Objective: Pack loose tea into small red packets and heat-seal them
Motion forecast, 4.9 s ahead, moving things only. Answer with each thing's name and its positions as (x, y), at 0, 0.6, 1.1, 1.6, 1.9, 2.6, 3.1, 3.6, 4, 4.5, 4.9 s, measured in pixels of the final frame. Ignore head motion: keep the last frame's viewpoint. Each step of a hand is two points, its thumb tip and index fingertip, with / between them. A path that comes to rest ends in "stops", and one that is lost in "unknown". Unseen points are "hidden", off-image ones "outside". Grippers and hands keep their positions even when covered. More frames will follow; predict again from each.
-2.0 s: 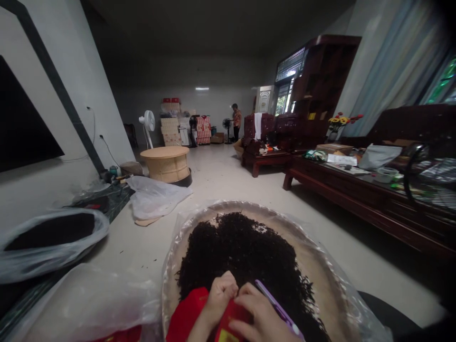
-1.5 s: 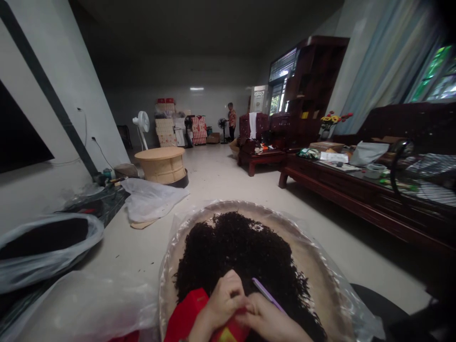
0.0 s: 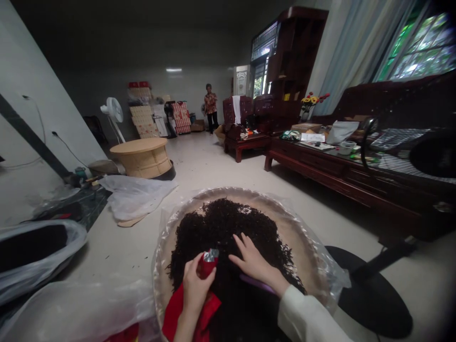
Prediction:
red tea packet with gold label: (207, 265) (199, 264) (202, 263) (217, 261) (218, 259) (215, 265) (217, 265) (217, 266) (218, 268) (223, 268) (228, 289)
handful of dark tea leaves: hidden hidden (224, 252) (234, 242) (227, 246) (220, 251) hidden hidden hidden hidden hidden
left hand: (211, 267)/(203, 254) (202, 265)/(193, 253) (206, 265)/(197, 252) (221, 264)/(214, 248) (222, 265)/(213, 247) (220, 264)/(212, 249) (221, 266)/(212, 251) (223, 268)/(214, 252) (219, 270)/(214, 252) (229, 278)/(228, 264) (230, 268)/(234, 269)
right hand: (229, 257)/(232, 237) (207, 284)/(204, 253) (216, 256)/(218, 250) (243, 221)/(232, 223) (241, 226)/(221, 226) (236, 236)/(221, 231) (226, 256)/(218, 249) (224, 263)/(216, 255) (223, 272)/(219, 264) (228, 254)/(230, 261) (226, 262)/(242, 271)

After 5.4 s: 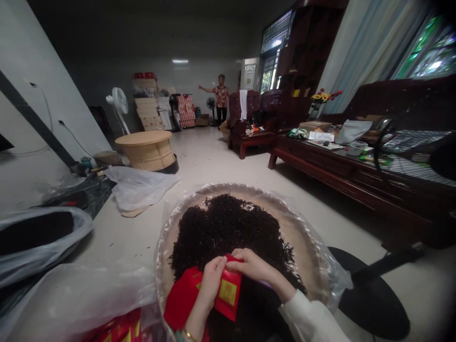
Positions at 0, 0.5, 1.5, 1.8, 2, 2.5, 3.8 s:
red tea packet with gold label: (228, 288) (229, 285) (231, 276) (234, 281) (234, 287) (229, 279) (229, 281)
purple heat sealer: (265, 283) (265, 283) (265, 283) (265, 283) (265, 283) (265, 283) (241, 258)
left hand: (226, 256)/(230, 266) (230, 261)/(229, 261) (240, 284)/(236, 268) (243, 288)/(238, 272) (245, 285)/(240, 272) (238, 270)/(234, 266) (238, 274)/(235, 266)
right hand: (224, 265)/(237, 275) (231, 260)/(240, 270) (234, 264)/(238, 263) (225, 260)/(234, 264) (223, 260)/(236, 267) (246, 256)/(246, 249) (241, 265)/(237, 261)

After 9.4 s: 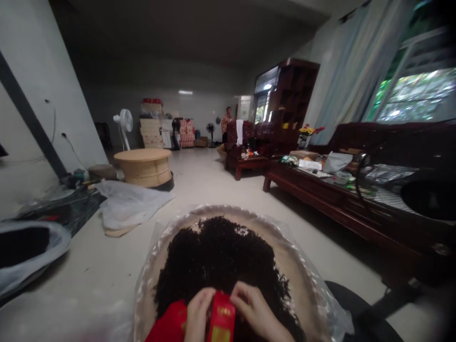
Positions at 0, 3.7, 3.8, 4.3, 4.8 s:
red tea packet with gold label: (222, 321) (223, 304) (222, 308) (218, 307) (204, 296)
left hand: (206, 284)/(210, 287) (218, 310)/(220, 290) (220, 316)/(220, 290) (207, 317)/(219, 290) (202, 301)/(203, 282)
right hand: (232, 292)/(237, 302) (216, 307)/(213, 306) (217, 307)/(214, 307) (214, 296)/(210, 313) (241, 242)/(244, 236)

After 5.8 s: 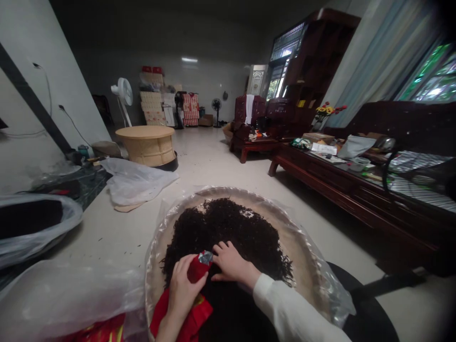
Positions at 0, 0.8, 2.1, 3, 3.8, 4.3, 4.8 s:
red tea packet with gold label: hidden (209, 263) (213, 268) (220, 280) (217, 302) (221, 300) (222, 300)
handful of dark tea leaves: hidden (242, 248) (219, 257) hidden hidden hidden hidden
right hand: (210, 281)/(209, 258) (243, 231)/(233, 236) (223, 265)/(216, 251) (238, 245)/(233, 241) (223, 274)/(229, 285) (220, 275)/(236, 286) (225, 269)/(225, 270)

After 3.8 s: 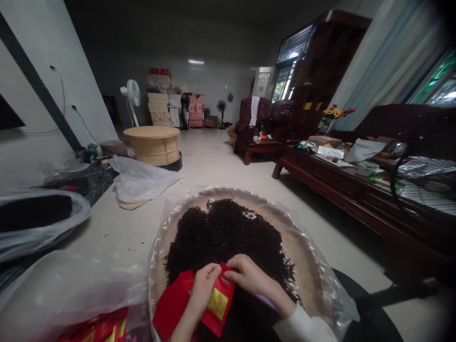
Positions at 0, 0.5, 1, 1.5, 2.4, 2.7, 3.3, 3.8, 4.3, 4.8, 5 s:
red tea packet with gold label: (219, 300) (223, 299) (223, 298) (220, 289) (224, 301) (225, 303) (227, 301) (227, 305) (225, 305) (225, 306) (225, 301)
purple heat sealer: (265, 300) (265, 300) (265, 300) (256, 285) (238, 274) (237, 277) (245, 276) (239, 278) (238, 279) (238, 275) (245, 264)
left hand: (223, 266)/(225, 272) (232, 284)/(230, 282) (222, 270)/(222, 274) (230, 281)/(227, 276) (236, 290)/(231, 276) (227, 271)/(231, 269) (243, 301)/(236, 291) (232, 272)/(235, 270) (231, 269)/(234, 270) (238, 299)/(234, 287) (238, 299)/(233, 288)
right hand: (225, 273)/(231, 284) (222, 274)/(237, 285) (227, 268)/(228, 270) (254, 292)/(252, 266) (236, 281)/(239, 285) (236, 284)/(235, 283) (239, 284)/(236, 275) (233, 285)/(230, 279) (231, 283)/(227, 276) (233, 280)/(232, 283) (241, 269)/(237, 263)

